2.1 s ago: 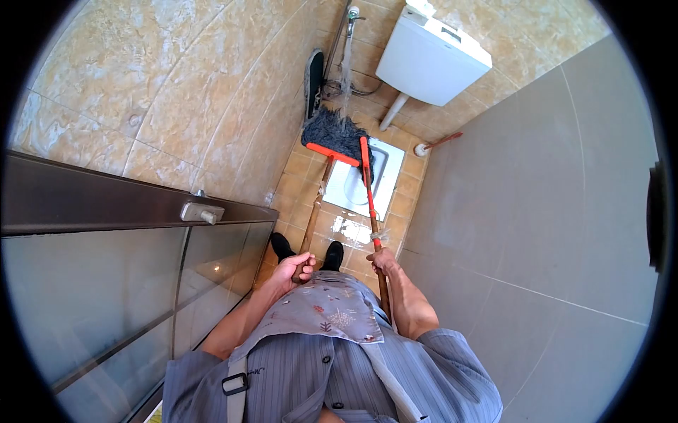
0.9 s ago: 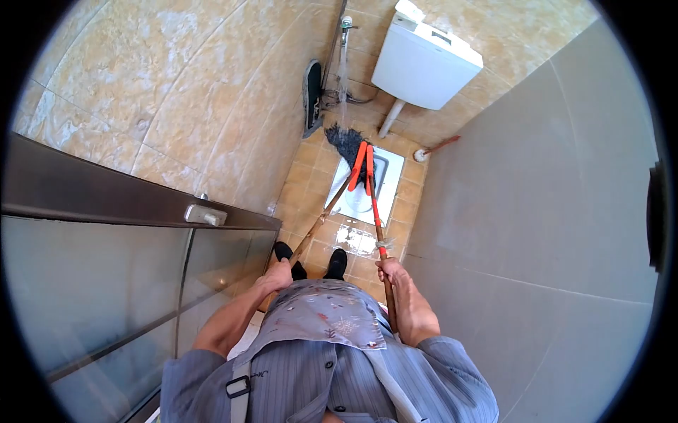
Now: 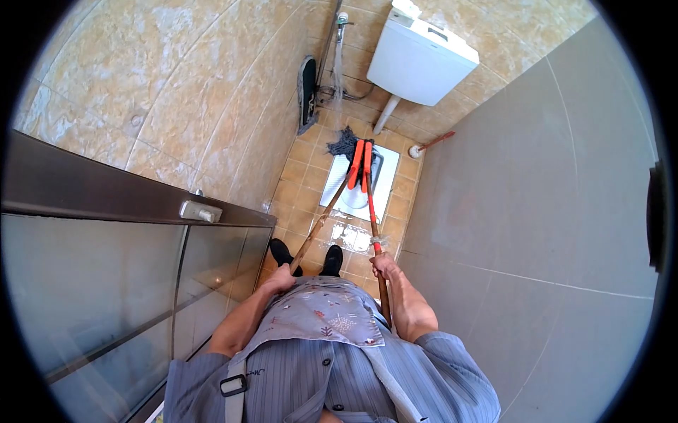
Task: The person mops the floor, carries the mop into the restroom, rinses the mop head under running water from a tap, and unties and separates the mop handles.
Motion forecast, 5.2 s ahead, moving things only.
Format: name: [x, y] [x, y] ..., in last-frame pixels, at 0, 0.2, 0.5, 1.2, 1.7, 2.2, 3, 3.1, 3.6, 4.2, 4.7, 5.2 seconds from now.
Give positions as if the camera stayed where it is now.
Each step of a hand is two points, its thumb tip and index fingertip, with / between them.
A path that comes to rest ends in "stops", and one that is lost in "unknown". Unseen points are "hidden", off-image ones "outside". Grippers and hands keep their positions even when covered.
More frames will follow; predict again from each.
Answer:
orange-headed mop with plain wooden handle: [339, 192] [338, 192] [341, 193] [328, 195] [326, 210] [359, 183] [349, 229] [344, 224] [337, 189] [317, 159] [306, 167] [308, 161]
orange-headed mop with red-banded handle: [371, 199] [370, 198] [358, 192] [335, 203] [331, 217] [364, 189] [354, 233] [349, 226] [342, 186] [322, 163] [312, 170] [316, 164]
left hand: [293, 279]/[287, 271] [300, 278]/[296, 279] [322, 250]/[325, 262] [266, 305]/[265, 287] [236, 333]/[234, 332] [258, 306]/[258, 305] [251, 298]/[251, 294] [243, 297]/[243, 293] [233, 300]/[231, 289] [235, 308]/[233, 293] [250, 272]/[245, 264] [252, 266]/[247, 258]
right hand: [369, 258]/[372, 261] [369, 255]/[372, 259] [341, 224]/[344, 229] [303, 227]/[298, 230] [282, 259]/[285, 260] [321, 222]/[321, 224] [311, 253]/[314, 257] [305, 247]/[307, 252] [305, 210]/[304, 215] [280, 205]/[278, 209] [272, 218]/[275, 225] [344, 259]/[349, 265]

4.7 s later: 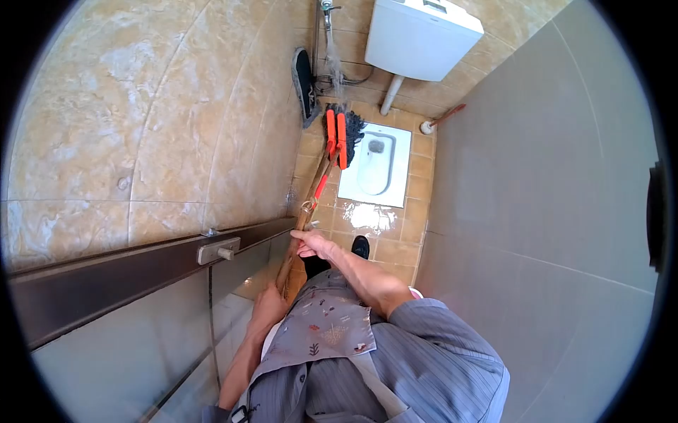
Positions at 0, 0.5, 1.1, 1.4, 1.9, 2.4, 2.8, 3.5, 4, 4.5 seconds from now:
orange-headed mop with plain wooden handle: [319, 174] [320, 171] [330, 180] [334, 183] [341, 181] [342, 180] [339, 181] [337, 184] stops
orange-headed mop with red-banded handle: [325, 177] [329, 173] [337, 180] [340, 184] [348, 182] [349, 181] [346, 182] stops
left hand: [280, 296]/[273, 288] [281, 291]/[274, 283] [295, 296]/[287, 287] [299, 294]/[292, 288] [307, 297]/[301, 288] [312, 296]/[303, 288] [312, 295]/[302, 287] [314, 301]/[306, 295] [316, 302]/[305, 295] [310, 300]/[303, 293]
right hand: [292, 232]/[296, 237] [372, 258]/[378, 263] [366, 255]/[368, 256] [378, 258]/[379, 257] [390, 256]/[389, 258] [388, 256]/[389, 252] stops

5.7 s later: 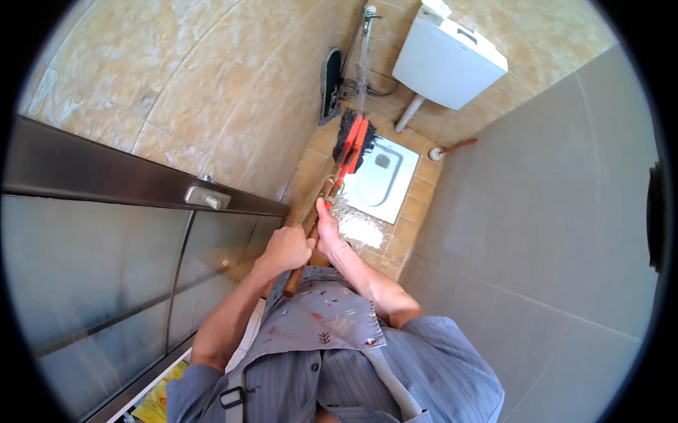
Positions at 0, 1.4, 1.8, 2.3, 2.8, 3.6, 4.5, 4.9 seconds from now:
orange-headed mop with plain wooden handle: [339, 167] [332, 157] [331, 153] [332, 141] [333, 127] [329, 123] [324, 104] [324, 101]
orange-headed mop with red-banded handle: [343, 174] [376, 180] [380, 176] [377, 155] [377, 141] [372, 135] [368, 93] [374, 99]
left hand: [310, 241]/[296, 237] [264, 226]/[260, 218] [265, 207]/[263, 203] [273, 159]/[272, 158] [291, 128]/[293, 129] [294, 121]/[295, 121] [283, 97]/[284, 98] [282, 92]/[282, 92]
right hand: [324, 199]/[314, 204] [391, 219]/[386, 225] [393, 195]/[390, 203] [394, 154]/[394, 159] [397, 132]/[399, 142] [454, 138]/[458, 134] [440, 47]/[438, 55] [470, 65]/[467, 72]

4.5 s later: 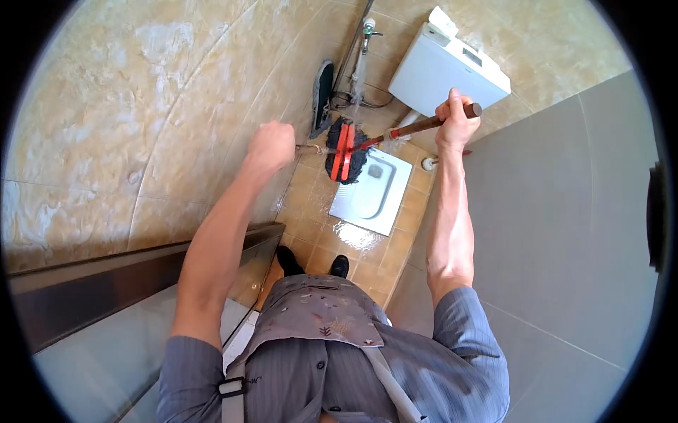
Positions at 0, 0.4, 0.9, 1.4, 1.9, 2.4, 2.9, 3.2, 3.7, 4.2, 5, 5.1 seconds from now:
orange-headed mop with plain wooden handle: [326, 150] [326, 148] [332, 150] [344, 156] [357, 164] [371, 181] [352, 219] [332, 232] [313, 252] [313, 241] [326, 183] [328, 184]
orange-headed mop with red-banded handle: [374, 142] [379, 144] [383, 146] [393, 151] [405, 155] [414, 175] [395, 233] [351, 259] [322, 269] [323, 244] [338, 187] [337, 188]
left hand: [282, 144]/[282, 143] [281, 139]/[280, 136] [282, 142]/[282, 139] [291, 149]/[291, 146] [301, 162]/[297, 160] [338, 197]/[323, 191] [330, 275]/[316, 260] [326, 298]/[327, 294] [304, 304]/[304, 291] [295, 310]/[299, 298] [288, 307]/[281, 296] [280, 314]/[269, 300]
right hand: [454, 93]/[450, 101] [482, 111]/[478, 118] [482, 114]/[481, 121] [479, 114]/[475, 117] [469, 109]/[467, 114] [455, 134]/[453, 137] [390, 251]/[392, 249] [309, 322]/[314, 319] [282, 335]/[297, 304] [296, 279]/[297, 282] [294, 238]/[294, 239] [295, 233]/[297, 235]

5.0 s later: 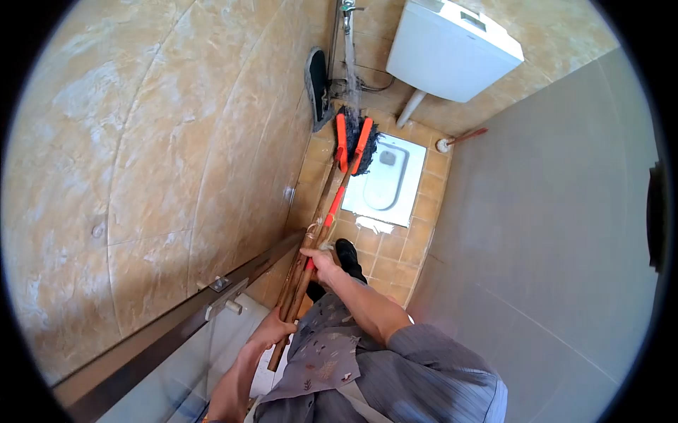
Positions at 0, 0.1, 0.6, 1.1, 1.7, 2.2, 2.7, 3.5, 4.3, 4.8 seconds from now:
orange-headed mop with plain wooden handle: [328, 187] [332, 187] [346, 211] [371, 203] [332, 216] [329, 214] [329, 211] [331, 205] [339, 216] [345, 215]
orange-headed mop with red-banded handle: [342, 190] [342, 190] [353, 217] [376, 207] [334, 223] [331, 220] [330, 218] [332, 213] [338, 224] [345, 223]
left hand: [299, 329]/[292, 316] [292, 334]/[280, 319] [296, 378]/[290, 373] [296, 366]/[289, 363] [305, 336]/[299, 331] [300, 329]/[292, 324] [295, 323]/[283, 321] [289, 318]/[280, 316] [294, 314]/[294, 312] [329, 274]/[322, 253]
right hand: [302, 250]/[302, 250] [303, 244]/[306, 245] [314, 283]/[311, 284] [329, 268]/[330, 269] [320, 288]/[327, 285] [379, 283]/[382, 280] [376, 291]/[377, 288] [377, 365]/[381, 364] outside outside

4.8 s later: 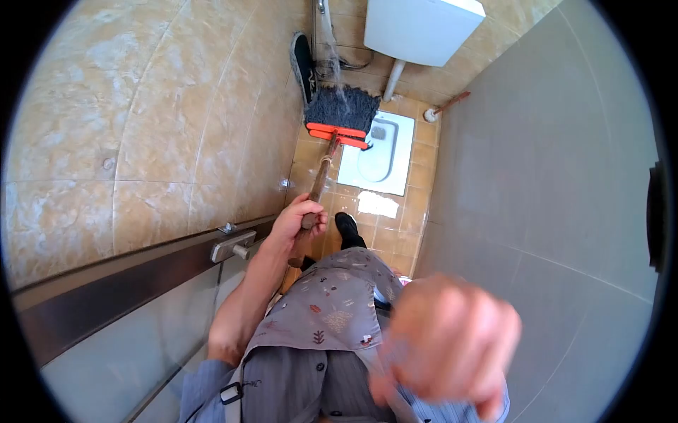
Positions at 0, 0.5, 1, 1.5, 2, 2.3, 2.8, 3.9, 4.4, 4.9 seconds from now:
orange-headed mop with plain wooden handle: [329, 151] [333, 145] [337, 148] [329, 173] [339, 185] [342, 153] [325, 151] [324, 183] stops
orange-headed mop with red-banded handle: [331, 159] [334, 155] [329, 152] [322, 175] [331, 188] [334, 155] [326, 158] [321, 179] stops
left hand: [318, 206]/[312, 194] [346, 223]/[341, 208] [331, 242]/[323, 208] [286, 293]/[292, 269] [291, 331]/[283, 320] [290, 309]/[281, 304] [298, 299]/[288, 288] [313, 266]/[305, 259] [319, 262]/[303, 251] [318, 265]/[307, 257]
right hand: [474, 388]/[463, 366] [326, 184]/[327, 194] [318, 189]/[314, 190] [297, 214]/[297, 217] [309, 249]/[310, 249] [308, 225]/[306, 226] [294, 235]/[292, 239] [292, 245]/[293, 248] stops

